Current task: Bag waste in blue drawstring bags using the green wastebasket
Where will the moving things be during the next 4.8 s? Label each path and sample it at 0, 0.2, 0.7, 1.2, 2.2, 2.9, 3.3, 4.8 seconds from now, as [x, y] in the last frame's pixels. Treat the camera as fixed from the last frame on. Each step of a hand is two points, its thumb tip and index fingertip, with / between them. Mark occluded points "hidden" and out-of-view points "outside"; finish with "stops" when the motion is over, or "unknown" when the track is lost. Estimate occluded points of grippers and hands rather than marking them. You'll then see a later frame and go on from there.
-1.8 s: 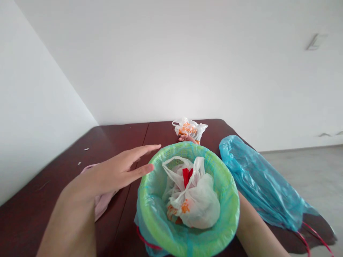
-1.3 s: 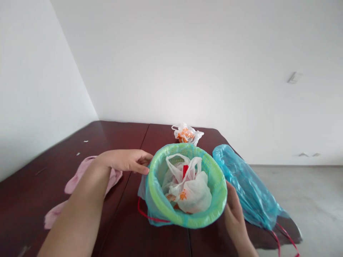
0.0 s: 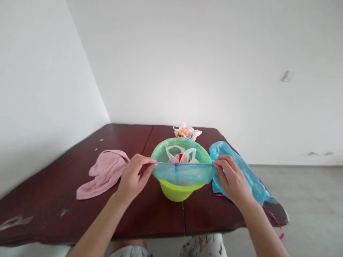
blue drawstring bag filled with waste: [182, 164] [181, 165] [182, 165] [184, 158] [185, 167] [195, 168] [190, 167] [196, 209]
left hand: [154, 165]/[155, 164] [156, 161]/[149, 162] [153, 143]/[144, 148] [162, 120]/[154, 131] [133, 161]/[131, 154] [203, 148]/[204, 113] [193, 148]/[196, 125] [251, 112]/[211, 135]
right hand: [216, 166]/[212, 167] [213, 155]/[212, 159] [218, 143]/[214, 144] [202, 130]/[205, 135] [224, 177]/[228, 170] [207, 140]/[216, 139] [222, 135]/[222, 141] unknown

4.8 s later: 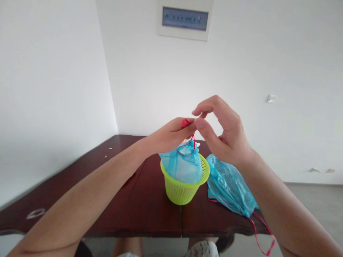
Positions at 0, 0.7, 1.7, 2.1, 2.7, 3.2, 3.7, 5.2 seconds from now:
blue drawstring bag filled with waste: [183, 163] [183, 167] [189, 169] [191, 156] [187, 166] [185, 167] [185, 167] [183, 171]
left hand: [207, 126]/[193, 136] [192, 125]/[182, 146] [197, 146]/[208, 139] [202, 175]/[216, 173] [171, 150]/[174, 161] [179, 158]/[177, 161] [172, 161]/[167, 157] [175, 183]/[176, 167]
right hand: [192, 123]/[191, 119] [186, 130]/[193, 141] [191, 138]/[188, 149] [198, 130]/[199, 137] [202, 137]/[202, 142] [206, 151]/[203, 153] [223, 151]/[214, 140] [202, 199]/[205, 189]

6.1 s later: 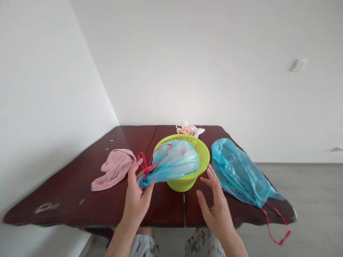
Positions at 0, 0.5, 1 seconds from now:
blue drawstring bag filled with waste: [175, 161] [174, 163] [175, 151]
left hand: [153, 176]/[143, 162] [152, 177]/[155, 171] [163, 138]/[166, 138]

